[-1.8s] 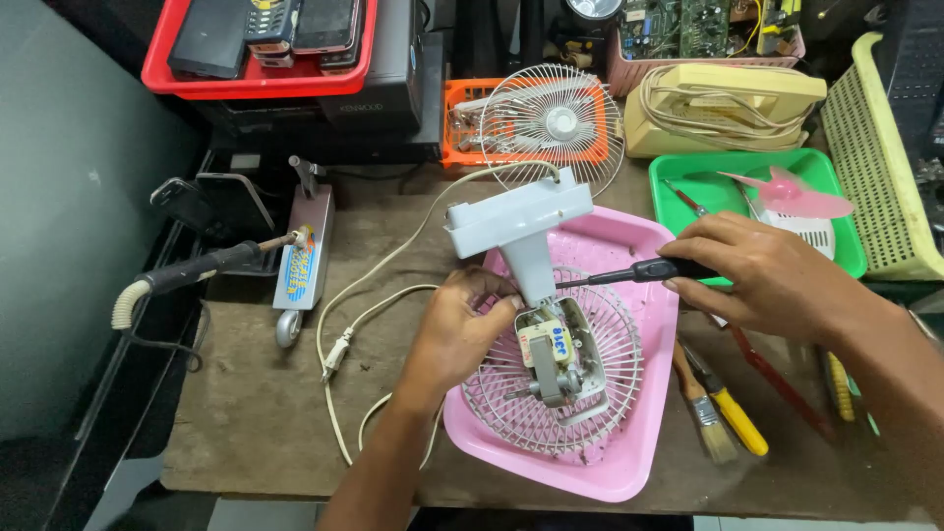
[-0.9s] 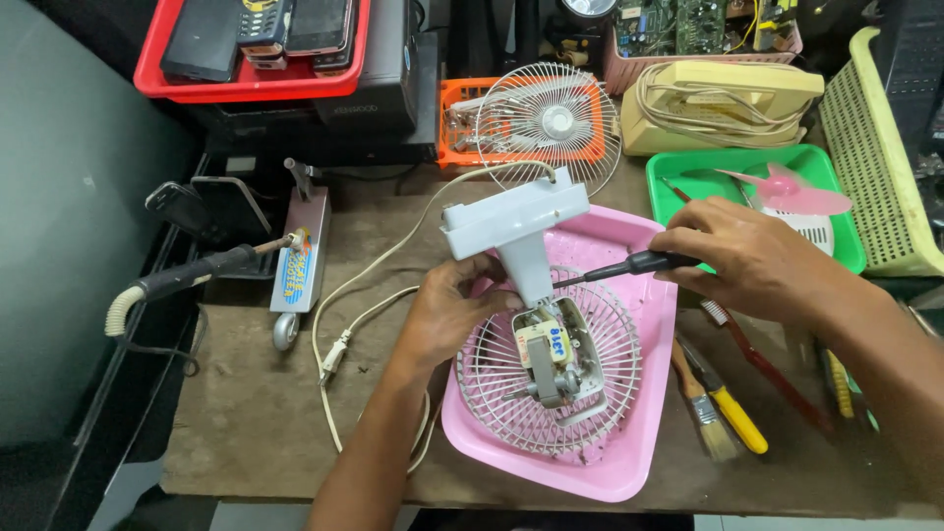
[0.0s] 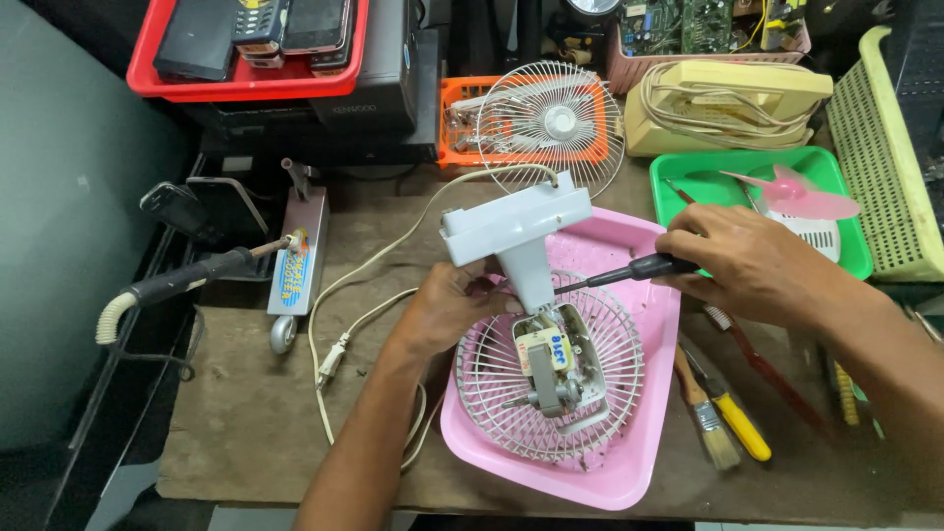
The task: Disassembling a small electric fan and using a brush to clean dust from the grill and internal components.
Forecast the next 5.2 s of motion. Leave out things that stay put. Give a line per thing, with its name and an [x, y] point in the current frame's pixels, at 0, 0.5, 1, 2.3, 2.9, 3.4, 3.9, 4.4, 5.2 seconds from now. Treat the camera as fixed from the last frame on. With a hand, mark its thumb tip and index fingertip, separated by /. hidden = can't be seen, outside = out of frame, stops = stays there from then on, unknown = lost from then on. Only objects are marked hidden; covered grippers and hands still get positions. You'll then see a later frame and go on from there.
black screwdriver: [649, 267] [649, 265] [651, 270] [656, 292] [581, 298] [581, 289] [574, 290] [653, 286] [646, 279]
left hand: [521, 309]/[520, 285] [519, 311]/[518, 287] [519, 309]/[518, 289] [520, 311]/[503, 286] [519, 313]/[515, 309] [520, 313]/[518, 309] [540, 331]/[522, 308] [554, 337]/[527, 313] [545, 319]/[532, 313]
right hand: [675, 284]/[662, 252] [675, 285]/[664, 250] [667, 291]/[656, 256] [646, 299]/[651, 285] [575, 313]/[563, 293] [575, 304]/[566, 292] [566, 304]/[557, 292] [667, 308]/[648, 282] [663, 293]/[637, 266]

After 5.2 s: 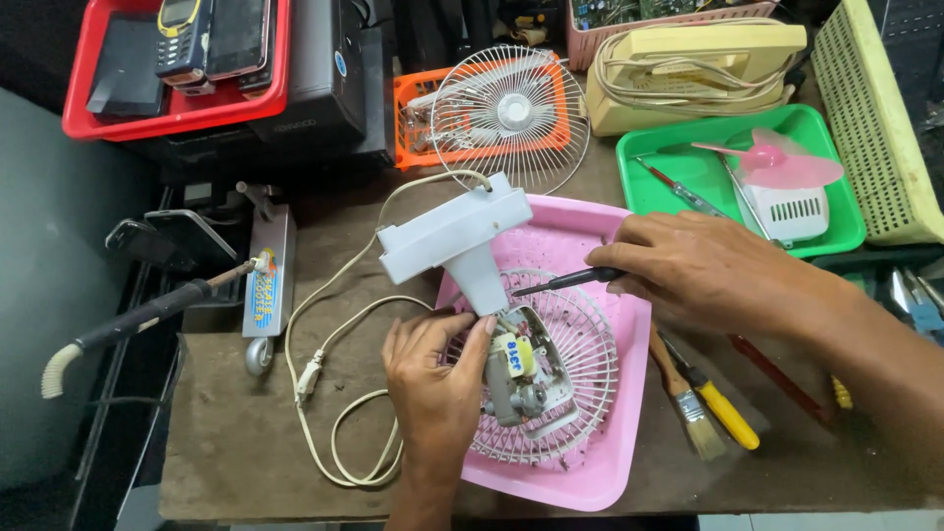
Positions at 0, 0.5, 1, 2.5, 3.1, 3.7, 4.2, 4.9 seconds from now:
left hand: [494, 326]/[481, 321] [493, 327]/[480, 321] [493, 327]/[475, 318] [486, 330]/[477, 319] [473, 334]/[472, 322] [473, 315]/[456, 295] [478, 315]/[486, 289] [478, 324]/[475, 286]
right hand: [619, 287]/[592, 260] [611, 288]/[587, 269] [609, 286]/[588, 261] [593, 283]/[591, 255] [599, 289]/[589, 257] stops

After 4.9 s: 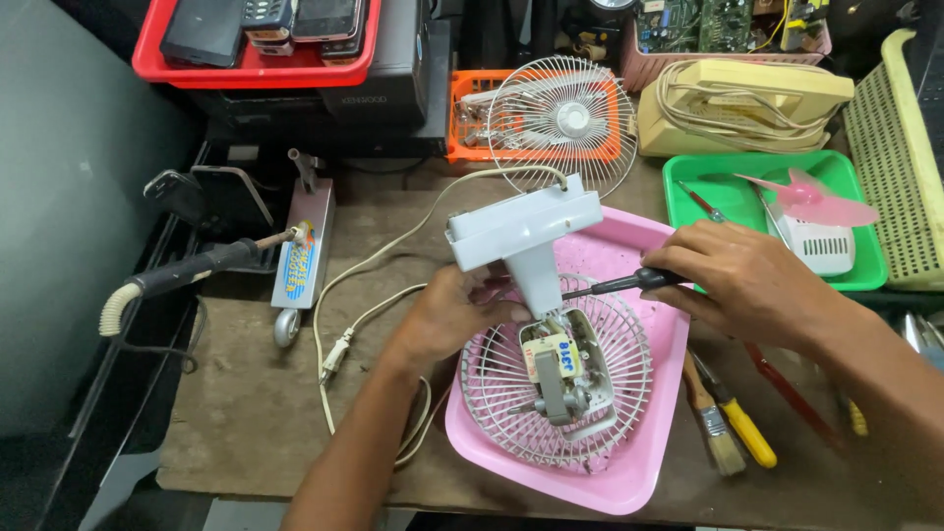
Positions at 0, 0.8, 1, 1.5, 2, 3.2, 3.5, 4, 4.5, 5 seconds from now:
black screwdriver: [649, 279] [651, 283] [650, 281] [651, 283] [652, 283] [652, 283] [652, 283] [663, 286] [774, 280] [729, 222]
small metal nut: hidden hidden hidden hidden hidden hidden hidden [478, 305] [691, 272] [702, 264]
left hand: [529, 319]/[528, 282] [523, 320]/[523, 313] [520, 319]/[522, 313] [520, 321]/[522, 312] [521, 319]/[519, 310] [435, 329]/[441, 318] [423, 344]/[426, 331] [475, 320]/[472, 311] [695, 272]/[682, 258] [556, 355]/[550, 367]
right hand: [656, 295]/[647, 266] [657, 300]/[649, 270] [657, 299]/[649, 268] [659, 300]/[650, 270] [659, 300]/[650, 270] [659, 302]/[650, 270] [658, 302]/[650, 272] [668, 306]/[667, 278] [716, 316]/[711, 263] [722, 254]/[718, 241]

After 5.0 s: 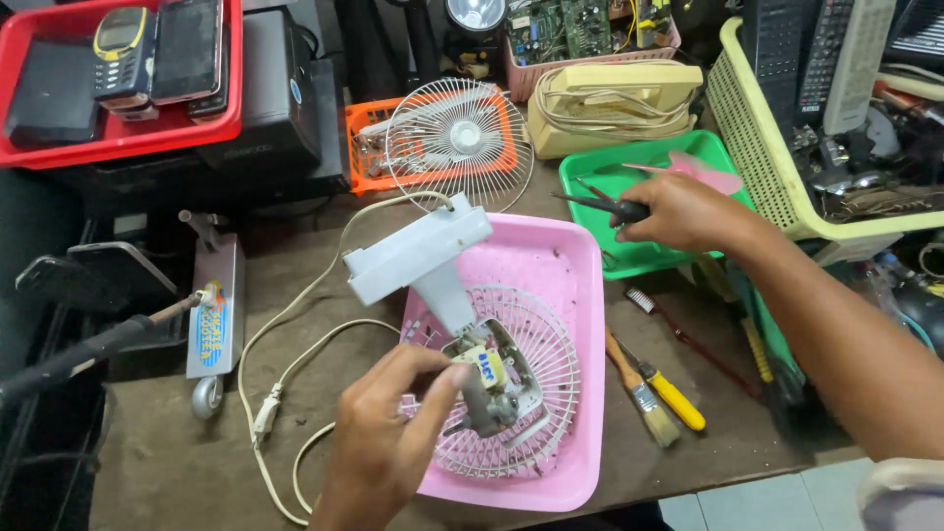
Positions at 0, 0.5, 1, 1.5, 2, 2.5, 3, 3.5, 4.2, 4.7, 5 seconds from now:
black screwdriver: [622, 209] [604, 214] [627, 200] [502, 304] [492, 302] [531, 292] [508, 303] [504, 299] [501, 297] [496, 290] [494, 286]
small metal nut: [600, 254] [612, 245] [621, 239] stops
left hand: [459, 372]/[459, 384] [424, 329]/[412, 299] [458, 325]/[435, 285] [449, 319]/[429, 289] [453, 318]/[442, 300] [441, 339]/[423, 291] [454, 339]/[441, 289] [454, 334]/[451, 289] [449, 336]/[442, 297] [440, 334]/[435, 306] [441, 335]/[439, 308]
right hand: [622, 240]/[617, 228] [610, 237]/[623, 236] [617, 229]/[631, 222] [502, 324]/[494, 314] [496, 324]/[494, 315] [512, 323]/[499, 314] [499, 333]/[482, 321] [499, 331]/[481, 325] [489, 334]/[480, 328] [493, 324]/[479, 321] [481, 322]/[476, 313]

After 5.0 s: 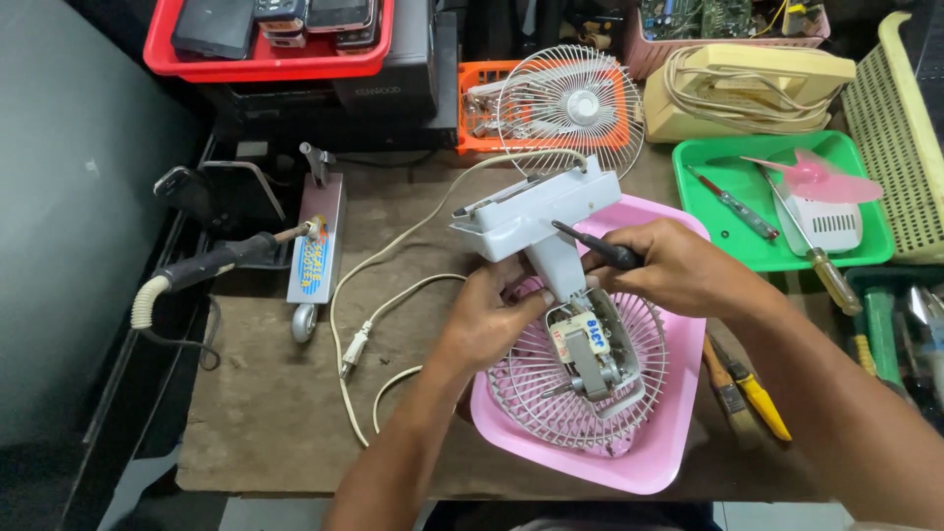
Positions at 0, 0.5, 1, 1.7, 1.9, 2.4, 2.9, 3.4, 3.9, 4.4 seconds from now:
black screwdriver: [612, 254] [608, 259] [603, 263] [640, 259] [684, 243] [781, 335] [754, 335] [780, 352] [775, 346] [729, 268]
left hand: [558, 293]/[557, 266] [520, 278]/[535, 280] [563, 270]/[553, 252] [554, 282]/[545, 251] [554, 274]/[537, 228] [562, 268]/[543, 227] [571, 271]/[558, 236] [571, 273]/[552, 237] [582, 289]/[556, 254] [546, 307]/[544, 262]
right hand: [590, 288]/[585, 279] [596, 287]/[601, 288] [595, 284]/[600, 281] [616, 282]/[625, 278] [675, 260]/[666, 254] [766, 343]/[781, 343] [746, 344]/[771, 320] [783, 297]/[777, 295] [772, 367]/[783, 343] [742, 293]/[710, 260]

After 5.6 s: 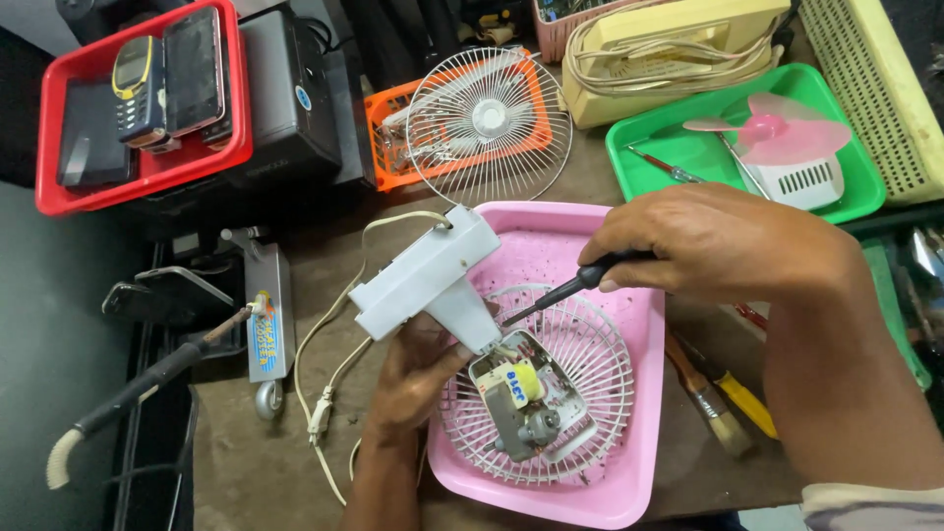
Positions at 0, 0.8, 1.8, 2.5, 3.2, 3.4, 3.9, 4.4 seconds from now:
black screwdriver: [587, 277] [585, 273] [514, 317] [504, 316] [506, 306] stops
right hand: [604, 284]/[590, 274] [607, 281]/[586, 271] [520, 337]/[526, 329] [510, 336]/[523, 334] [516, 336]/[523, 335] [512, 335]/[511, 334] [511, 335]/[505, 332] [507, 326]/[504, 328]

